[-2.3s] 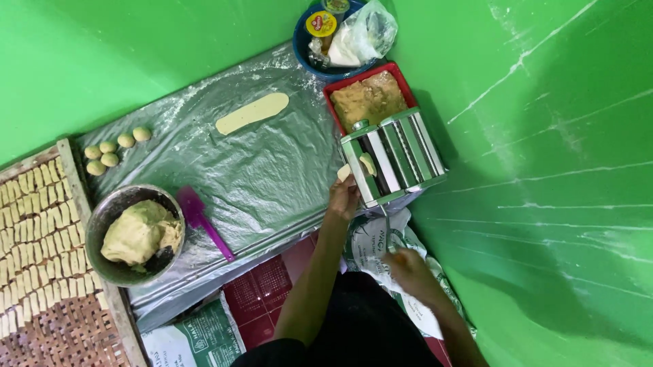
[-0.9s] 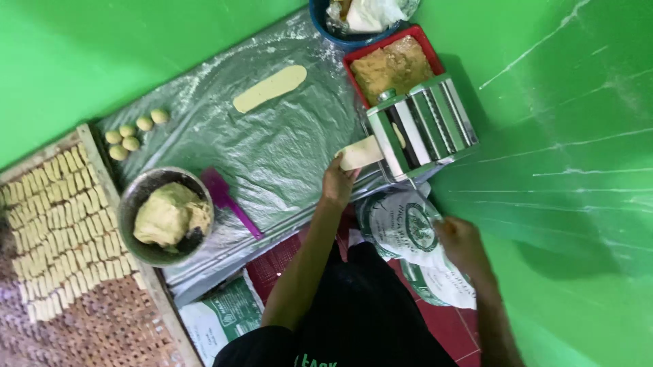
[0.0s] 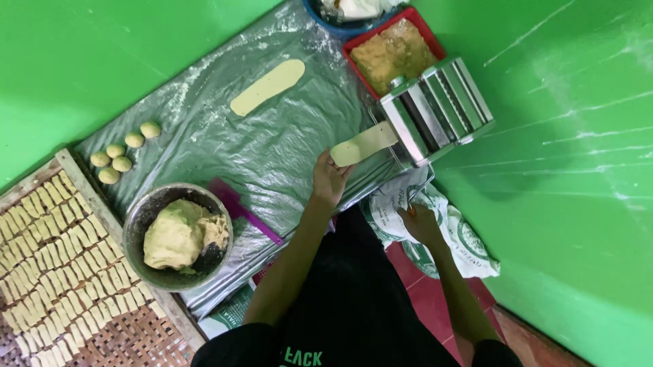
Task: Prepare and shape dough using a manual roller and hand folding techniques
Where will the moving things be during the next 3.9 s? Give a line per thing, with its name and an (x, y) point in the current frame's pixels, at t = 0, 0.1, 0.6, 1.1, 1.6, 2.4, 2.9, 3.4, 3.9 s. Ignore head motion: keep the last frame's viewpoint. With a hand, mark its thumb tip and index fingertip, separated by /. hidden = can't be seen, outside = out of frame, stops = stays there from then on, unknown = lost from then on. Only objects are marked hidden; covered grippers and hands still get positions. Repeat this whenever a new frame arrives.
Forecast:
flattened dough strip: (363, 145) (358, 149) (338, 162) (316, 170) (283, 118) (276, 104) (277, 106) (284, 102) (284, 102)
pasta roller crank with orange grip: (412, 207) (411, 210) (429, 203) stops
left hand: (325, 148)/(339, 152) (329, 153)/(334, 154) (310, 165)/(320, 165) (285, 175)/(291, 177) (255, 131)/(257, 133) (245, 118)/(248, 123) (247, 117)/(245, 120) (235, 135)/(235, 133) (179, 128)/(164, 117)
right hand: (400, 210)/(414, 224) (396, 209)/(408, 218) (357, 180)/(342, 189) (345, 144)/(335, 152) (306, 90)/(308, 95) (307, 78)/(307, 84) (308, 77)/(309, 86) (321, 80)/(322, 76) (316, 104)/(317, 100)

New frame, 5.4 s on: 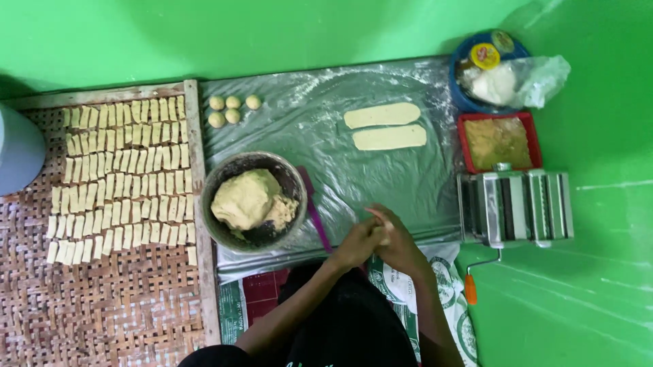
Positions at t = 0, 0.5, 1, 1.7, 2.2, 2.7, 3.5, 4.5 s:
small piece of dough: (382, 234) (397, 251) (420, 290) hidden hidden hidden (423, 247) (424, 277)
left hand: (384, 229)/(386, 233) (403, 236)/(401, 252) (420, 272)/(422, 287) (408, 262)/(417, 276) (379, 236)/(381, 266) (379, 245)/(418, 262) (398, 236)/(400, 222) (425, 278)/(422, 261)
right hand: (374, 242)/(369, 208) (396, 281)/(410, 246) (431, 281)/(430, 262) (412, 314)/(421, 277) (398, 293)/(408, 263) (419, 243)/(413, 237) (416, 237)/(409, 222) (406, 291)/(414, 248)

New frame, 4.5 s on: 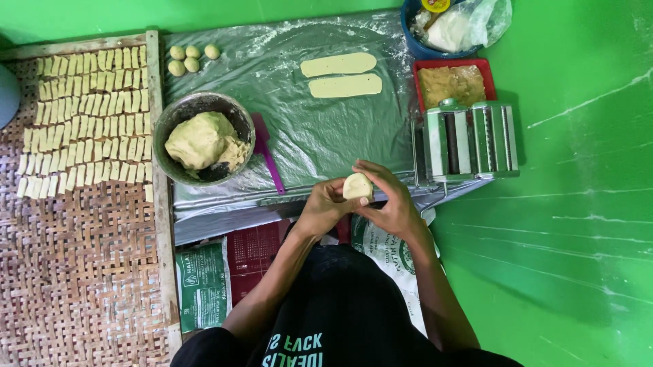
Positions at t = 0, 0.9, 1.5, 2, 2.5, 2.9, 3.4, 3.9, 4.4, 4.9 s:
left hand: (368, 199)/(367, 186) (366, 188)/(371, 188) (372, 197)/(371, 182) (364, 183)/(363, 180) (356, 176)/(363, 179) (364, 188)/(357, 167) (362, 185)/(359, 172) (361, 186)/(363, 173) (365, 189)/(354, 163) (361, 187)/(357, 167)
right hand: (348, 210)/(354, 168) (349, 200)/(350, 180) (374, 189)/(373, 171) (374, 179)/(376, 165) (373, 179)/(372, 168) (378, 180)/(378, 169) (376, 185)/(372, 173) (373, 189)/(369, 174) (378, 186)/(375, 172) (376, 181)/(369, 170)

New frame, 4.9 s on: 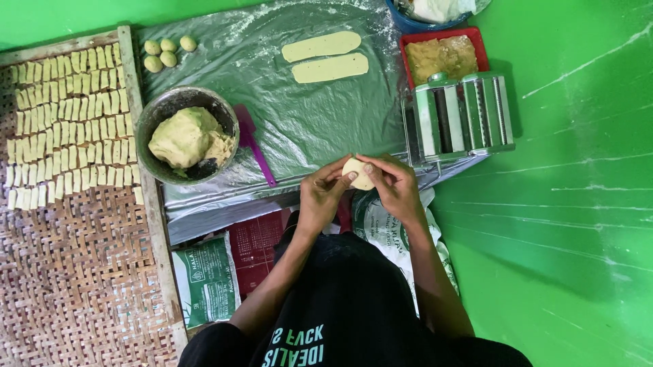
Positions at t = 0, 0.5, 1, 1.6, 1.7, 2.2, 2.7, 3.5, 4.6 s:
small piece of dough: (358, 173) (354, 177) (350, 174) (349, 175) (350, 175) (352, 171) (348, 162) (347, 176) (353, 163)
left hand: (355, 176)/(349, 155) (356, 177)/(350, 158) (352, 176)/(347, 168) (350, 171)/(345, 167) (348, 168)/(346, 166) (349, 175)/(345, 166) (347, 170)/(334, 151) (350, 170)/(347, 163) (348, 172)/(337, 154)
right hand: (370, 169)/(362, 158) (364, 176)/(357, 161) (355, 186)/(353, 152) (364, 176)/(357, 160) (362, 176)/(357, 159) (366, 162)/(363, 158) (354, 173)/(358, 148) (357, 171)/(354, 157) (356, 179)/(360, 147)

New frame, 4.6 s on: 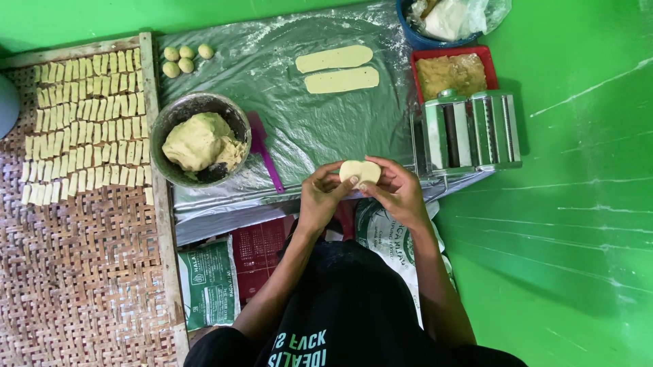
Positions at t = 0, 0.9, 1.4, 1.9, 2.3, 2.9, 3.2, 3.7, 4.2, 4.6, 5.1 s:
small piece of dough: (360, 173) (358, 173) (356, 140) (409, 138) (458, 131) (453, 129) (458, 131) (458, 133) (457, 130) (455, 130) (454, 124)
pasta roller crank with orange grip: (429, 223) (429, 223) (429, 223) (429, 223) (429, 223) (429, 223) (399, 228) (471, 234) (474, 218) (447, 219) (399, 220)
left hand: (355, 181)/(345, 164) (358, 178)/(346, 155) (351, 143)/(348, 136) (396, 152)/(396, 126) (442, 147)/(453, 112) (457, 146)/(460, 118) (461, 148)/(463, 121) (460, 146)/(465, 120) (464, 143)/(464, 112) (463, 145)/(461, 112) (460, 137)/(459, 109)
right hand: (363, 188)/(368, 158) (350, 190)/(350, 157) (346, 154)/(346, 125) (413, 135)/(416, 134) (460, 126)/(465, 124) (431, 214)/(438, 211) (386, 231)/(389, 233) (452, 233)/(451, 248) (461, 215)/(458, 226) (443, 215)/(441, 233) (388, 214)/(391, 236)

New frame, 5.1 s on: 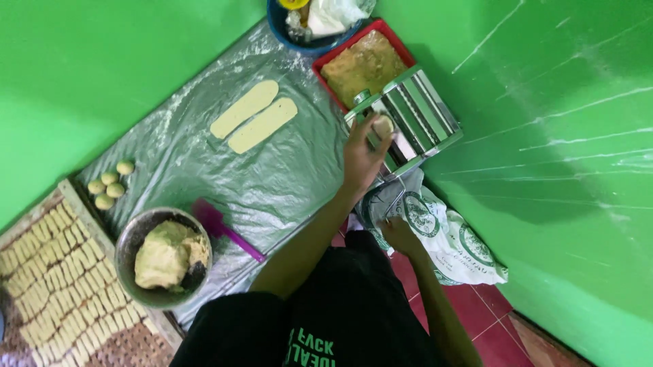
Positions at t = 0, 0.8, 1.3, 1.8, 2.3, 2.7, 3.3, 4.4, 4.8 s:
small piece of dough: (383, 126) (373, 132) (372, 133) (375, 136) (363, 142) (361, 151) (360, 153) (323, 161) (304, 177)
pasta roller crank with orange grip: (388, 223) (441, 206) (441, 183) (402, 213) (430, 228) (475, 185) (413, 208) (396, 227) (396, 227)
left hand: (394, 135)/(379, 113) (357, 146)/(363, 142) (352, 147)/(353, 144) (355, 144)/(357, 141) (352, 149)/(353, 145) (350, 157)/(350, 152) (344, 161)/(345, 157) (296, 170)/(302, 167) (291, 176)/(301, 171)
right hand: (377, 218)/(390, 236) (428, 208)/(442, 219) (439, 180)/(441, 189) (394, 214)/(400, 222) (415, 229)/(429, 241) (465, 185)/(473, 194) (406, 209)/(412, 222) (404, 206)/(414, 199) (333, 184)/(310, 196)

